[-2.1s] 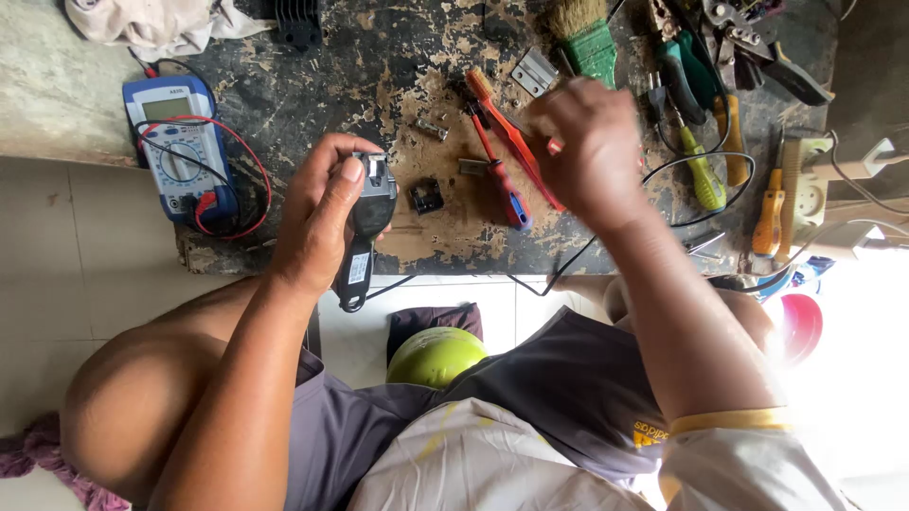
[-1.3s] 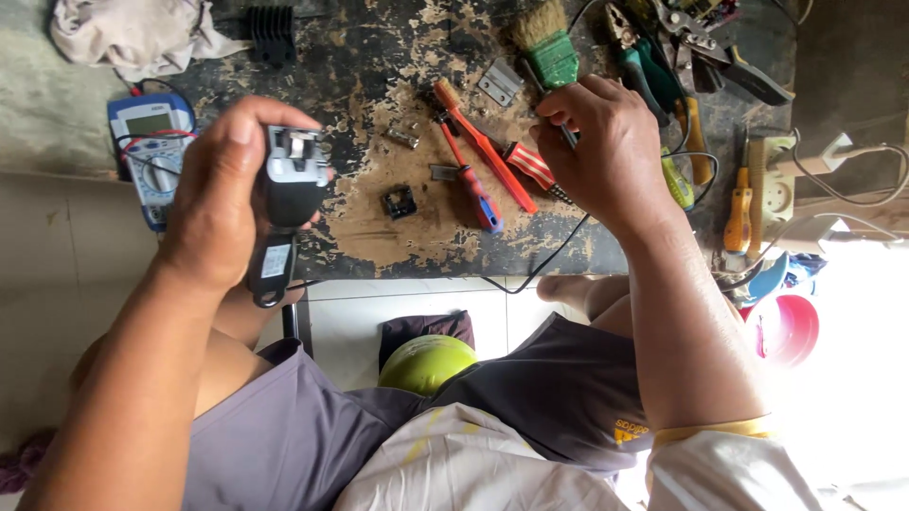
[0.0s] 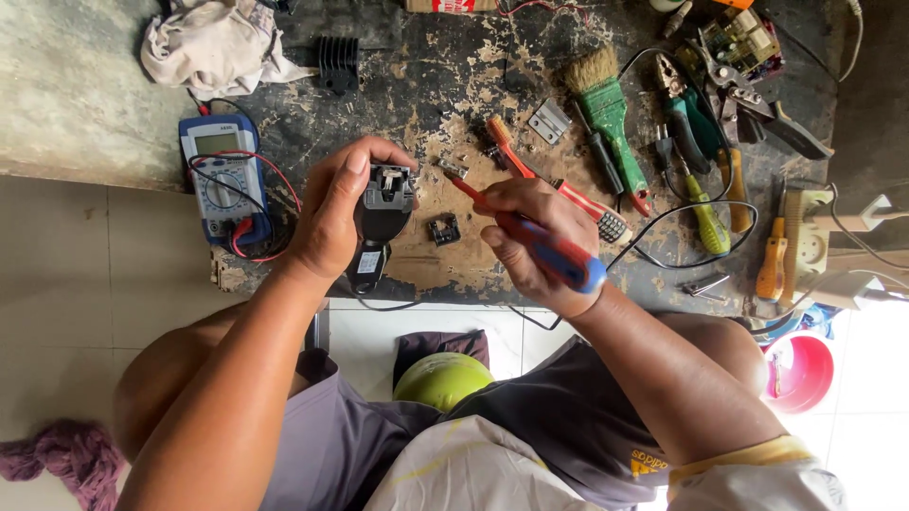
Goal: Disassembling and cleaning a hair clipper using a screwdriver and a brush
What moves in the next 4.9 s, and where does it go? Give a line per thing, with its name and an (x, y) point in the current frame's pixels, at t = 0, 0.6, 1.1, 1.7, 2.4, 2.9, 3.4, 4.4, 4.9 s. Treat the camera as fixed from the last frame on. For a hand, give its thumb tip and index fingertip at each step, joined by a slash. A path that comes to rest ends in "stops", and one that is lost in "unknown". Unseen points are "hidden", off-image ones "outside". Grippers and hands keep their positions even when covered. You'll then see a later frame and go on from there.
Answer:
black hair clipper: (379, 223) (400, 224) (403, 225) (404, 228) (413, 225) (415, 225) (418, 226) (407, 231) (407, 230)
red and blue screwdriver: (520, 227) (492, 268) (492, 270) (493, 269) (489, 269) (496, 273) stops
left hand: (365, 165)/(417, 169) (390, 176)/(428, 177) (391, 179)/(430, 182) (391, 175)/(433, 182) (403, 182)/(436, 186) (400, 182)/(436, 186) (405, 187)/(439, 190) (389, 181)/(430, 190) (394, 181)/(435, 188)
right hand: (481, 233)/(492, 204) (462, 243)/(461, 238) (467, 251)/(461, 246) (467, 246)/(462, 244) (460, 250)/(458, 246) (462, 252)/(460, 246) stops

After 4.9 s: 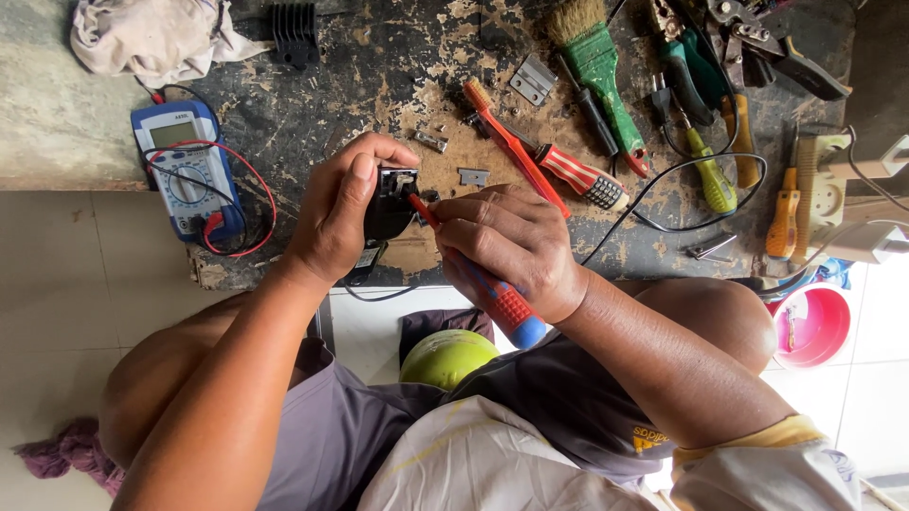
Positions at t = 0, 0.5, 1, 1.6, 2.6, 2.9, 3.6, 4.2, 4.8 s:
black hair clipper: (385, 216) (387, 213) (389, 213) (363, 207) (359, 208) (373, 207) (404, 206) (415, 207) (404, 216)
red and blue screwdriver: (473, 267) (467, 268) (468, 267) (511, 174) (543, 110) stops
small black plastic clipper part: (418, 217) (418, 217) (418, 217) (418, 217) (403, 210) (404, 200) (408, 160) (423, 169) (414, 181)
left hand: (362, 165)/(414, 167) (363, 166)/(401, 162) (368, 167)/(412, 163) (360, 150)/(384, 138) (310, 129)/(373, 120) (314, 127)/(382, 117) (366, 150)/(427, 133) (373, 149)/(422, 141) (378, 157)/(430, 159)
right hand: (439, 244)/(439, 241) (439, 248)/(433, 240) (440, 244)/(435, 240) (498, 131)/(498, 130) (435, 223)/(410, 199) (438, 190)/(443, 191) (453, 150)/(455, 136) (433, 173)/(431, 141) (425, 186)/(421, 156)

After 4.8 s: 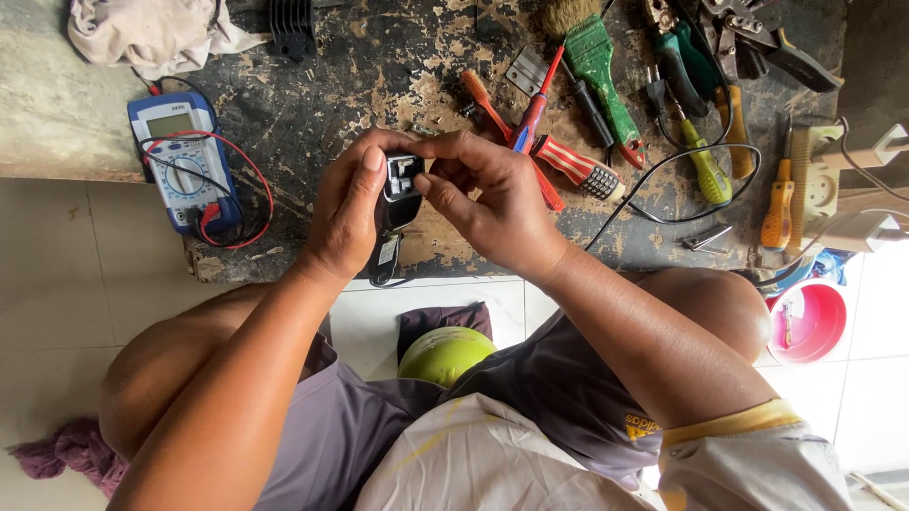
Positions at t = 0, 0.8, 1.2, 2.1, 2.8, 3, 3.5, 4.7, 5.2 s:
black hair clipper: (398, 212) (393, 215) (391, 214) (373, 204) (377, 205) (385, 212) (346, 187) (347, 180) (333, 169)
red and blue screwdriver: (537, 104) (537, 104) (537, 104) (537, 104) (537, 104) (555, 94) (546, 124) (420, 183) (533, 77)
small black plastic clipper part: (405, 175) (401, 178) (401, 180) (394, 186) (388, 189) (397, 200) (370, 167) (368, 155) (354, 138)
left hand: (371, 151)/(424, 154) (369, 160)/(416, 158) (372, 162)/(412, 167) (407, 202)/(402, 166) (401, 199)/(383, 163) (404, 204)/(391, 168) (390, 176)/(371, 151) (386, 167)/(378, 148) (371, 150)/(364, 136)
right hand: (419, 181)/(414, 151) (410, 202)/(408, 154) (410, 204)/(412, 166) (402, 210)/(386, 169) (482, 166)/(463, 146) (523, 153)/(524, 136) (516, 172)/(517, 134) (442, 227)/(432, 210) (544, 115)/(536, 108)

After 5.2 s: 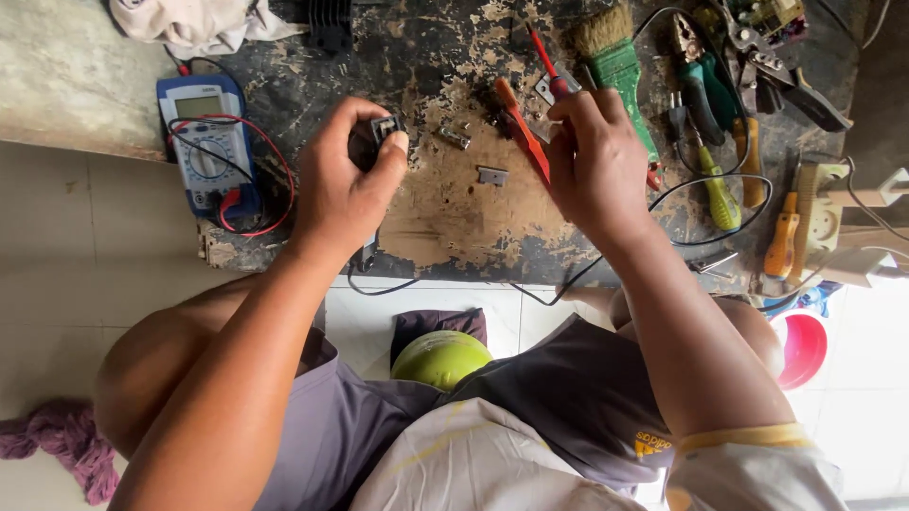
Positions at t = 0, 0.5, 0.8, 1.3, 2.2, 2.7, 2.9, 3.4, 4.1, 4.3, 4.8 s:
black hair clipper: (368, 159) (375, 156) (388, 155) (396, 151) (330, 179) stops
red and blue screwdriver: (561, 89) (573, 100) (560, 121) (559, 125) (567, 122) (563, 125) (564, 122) stops
small black plastic clipper part: (385, 131) (392, 133) (398, 141) (376, 136) (335, 127) stops
left hand: (397, 144)/(392, 130) (413, 142)/(389, 133) (413, 149)/(385, 134) (404, 147)/(375, 132) (430, 124)/(433, 143) (449, 129)/(445, 138) (442, 127)/(448, 134) (421, 106)/(434, 105) (440, 106)/(441, 125) (436, 103)/(440, 125) (425, 93)/(444, 102)
right hand: (565, 126)/(558, 119) (595, 136)/(603, 109) (590, 153)/(590, 124) (586, 154)/(585, 126) (581, 155)/(584, 126) (572, 155)/(579, 128) (579, 152)/(580, 127) (593, 154)/(587, 123) stops

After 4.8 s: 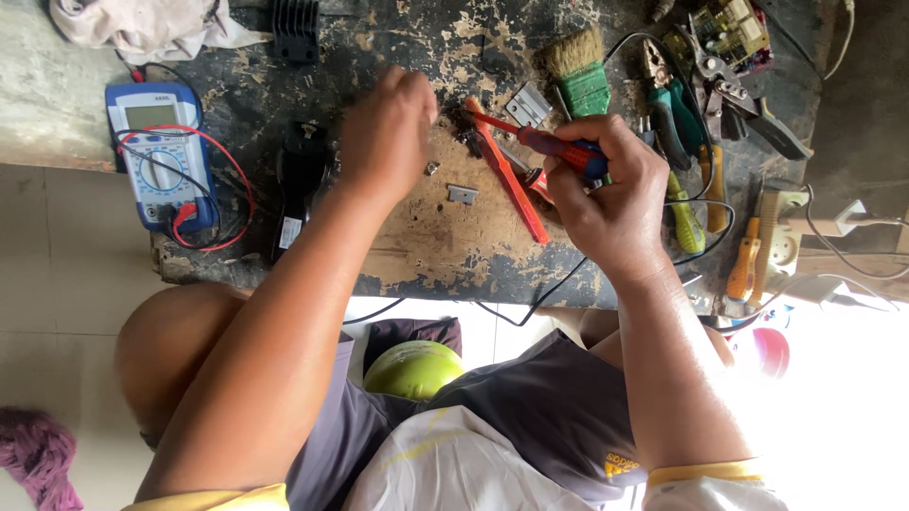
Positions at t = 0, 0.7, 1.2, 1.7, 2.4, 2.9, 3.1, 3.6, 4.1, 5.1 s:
black hair clipper: (298, 189) hidden hidden hidden (302, 208) (322, 204) (325, 202) (339, 178) stops
red and blue screwdriver: (535, 139) (518, 128) (517, 120) (490, 134) (462, 187) (443, 198) (435, 198) (431, 195) (432, 191) (424, 191)
small black plastic clipper part: (307, 136) hidden hidden hidden (305, 146) (338, 157) (339, 158) (352, 144) (355, 148) (358, 152)
tiny screw: hidden (417, 93) (421, 82) (403, 64) hidden hidden hidden hidden hidden hidden
left hand: (400, 105)/(420, 115) (414, 84)/(407, 70) (411, 85)/(404, 68) (403, 76)/(393, 51) (302, 171)/(262, 125) (354, 183)/(320, 149) (359, 183)/(322, 149) (362, 172)/(350, 119) (371, 167)/(361, 128) (364, 173)/(362, 134)
right hand: (561, 172)/(559, 141) (552, 160)/(574, 132) (554, 155)/(576, 124) (513, 175)/(519, 144) (485, 216)/(489, 192) (457, 222)/(457, 198) (455, 222)/(453, 196) (460, 224)/(455, 200) (447, 214)/(447, 193) (447, 220)/(440, 194)

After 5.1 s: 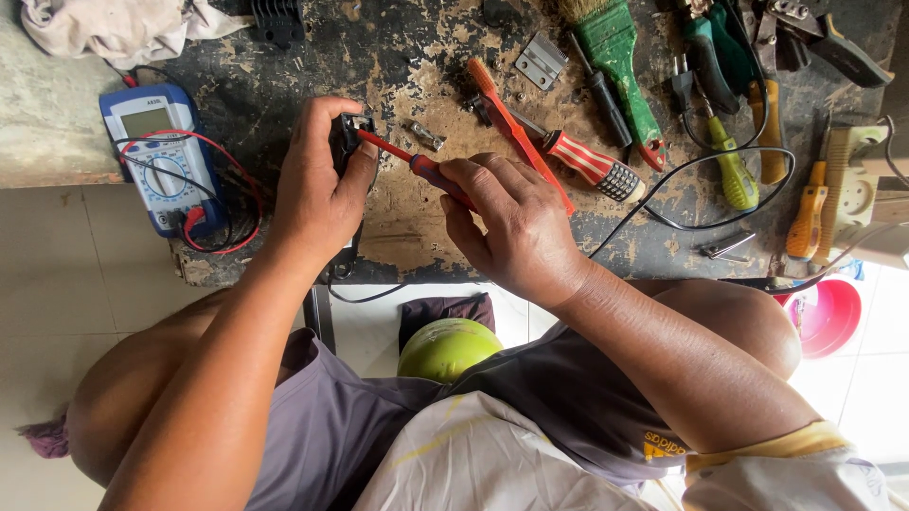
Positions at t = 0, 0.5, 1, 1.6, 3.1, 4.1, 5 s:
black hair clipper: (345, 159) (345, 159) (347, 167) (351, 165) (348, 158) (365, 171) (360, 201)
red and blue screwdriver: (425, 168) (424, 166) (448, 161) (452, 168) (454, 166) (457, 166) (446, 166)
left hand: (366, 152)/(358, 110) (367, 155)/(359, 114) (363, 157)/(356, 119) (376, 159)/(365, 119) (380, 145)/(381, 140) (365, 142)/(375, 145) (353, 157)/(335, 142)
right hand: (453, 197)/(442, 169) (454, 196)/(435, 163) (480, 189)/(471, 160) (478, 191)/(470, 168) (481, 189)/(476, 163) (482, 184)/(470, 170) (471, 191)/(464, 171)

